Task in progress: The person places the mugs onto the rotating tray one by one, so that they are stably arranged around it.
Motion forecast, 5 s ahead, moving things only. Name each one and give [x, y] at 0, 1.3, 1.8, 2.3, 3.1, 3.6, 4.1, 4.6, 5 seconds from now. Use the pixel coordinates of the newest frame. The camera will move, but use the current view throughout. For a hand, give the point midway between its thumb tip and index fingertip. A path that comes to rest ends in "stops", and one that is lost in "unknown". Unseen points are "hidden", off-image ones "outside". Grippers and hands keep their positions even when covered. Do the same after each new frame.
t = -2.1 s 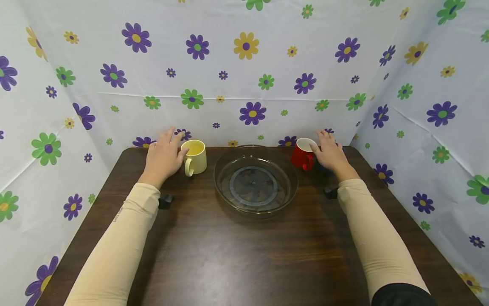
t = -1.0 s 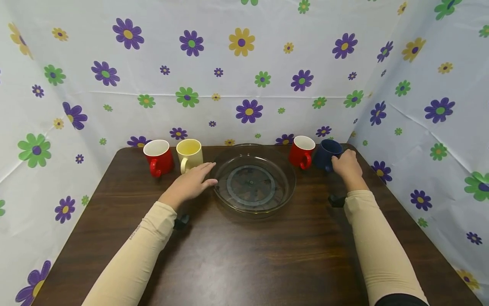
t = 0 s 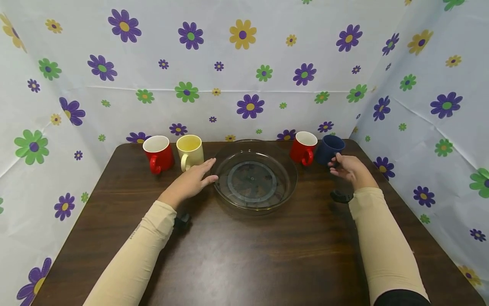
dark blue mug: [330, 150] [333, 143] [334, 140] [334, 137] [321, 129] [303, 128] [284, 132] [272, 136] [261, 143]
right hand: [335, 158] [343, 149] [346, 146] [348, 142] [337, 135] [320, 136] [302, 139] [289, 142] [277, 148]

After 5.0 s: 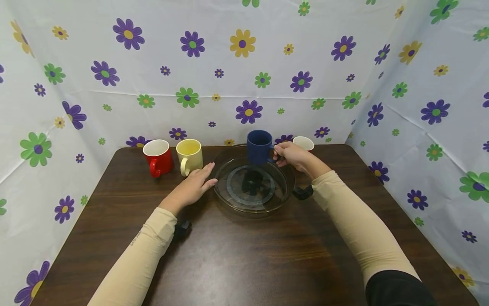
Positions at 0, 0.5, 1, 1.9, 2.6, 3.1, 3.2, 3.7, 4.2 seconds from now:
dark blue mug: [259, 147] [250, 155] stops
right hand: [274, 152] [266, 157] [263, 160] [262, 154] [262, 153] [262, 152] [263, 152] [283, 142] [305, 145]

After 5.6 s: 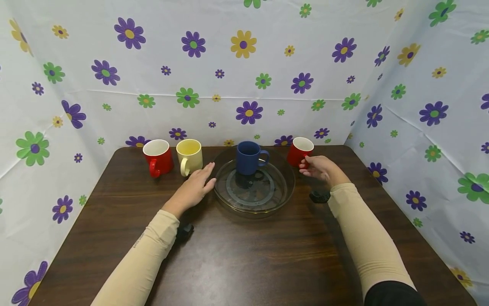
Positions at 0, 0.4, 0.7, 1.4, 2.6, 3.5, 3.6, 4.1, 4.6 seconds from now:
red mug with white inside: [300, 152] [300, 152] [300, 151] [309, 142] [297, 144] [279, 156] [278, 157] [275, 162] [272, 167]
right hand: [303, 160] [304, 160] [305, 159] [314, 152] [304, 157] [287, 168] [286, 169] [282, 173] [280, 176]

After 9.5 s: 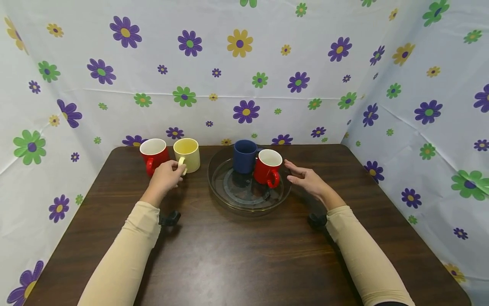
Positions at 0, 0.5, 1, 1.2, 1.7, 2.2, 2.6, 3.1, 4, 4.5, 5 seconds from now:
pale yellow mug: [187, 156] [187, 155] [187, 155] [187, 155] [187, 155] [189, 150] [193, 149] [199, 149] [222, 161] [235, 167] [243, 175]
left hand: [181, 167] [183, 164] [181, 164] [181, 164] [179, 165] [180, 161] [181, 160] [183, 161] [203, 172] [213, 177] [221, 181]

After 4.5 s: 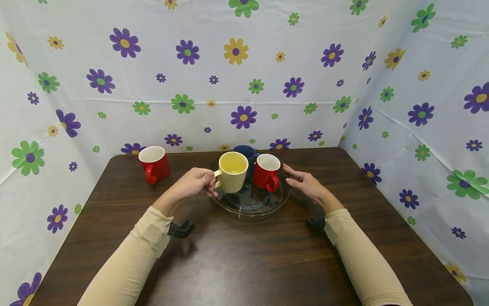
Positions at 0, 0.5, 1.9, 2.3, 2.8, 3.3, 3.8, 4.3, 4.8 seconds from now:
pale yellow mug: [233, 172] [241, 179] [246, 186] [248, 186] [252, 187] [256, 188] [258, 189] stops
left hand: [212, 182] [220, 186] [226, 189] [229, 188] [232, 191] [236, 192] [240, 193] stops

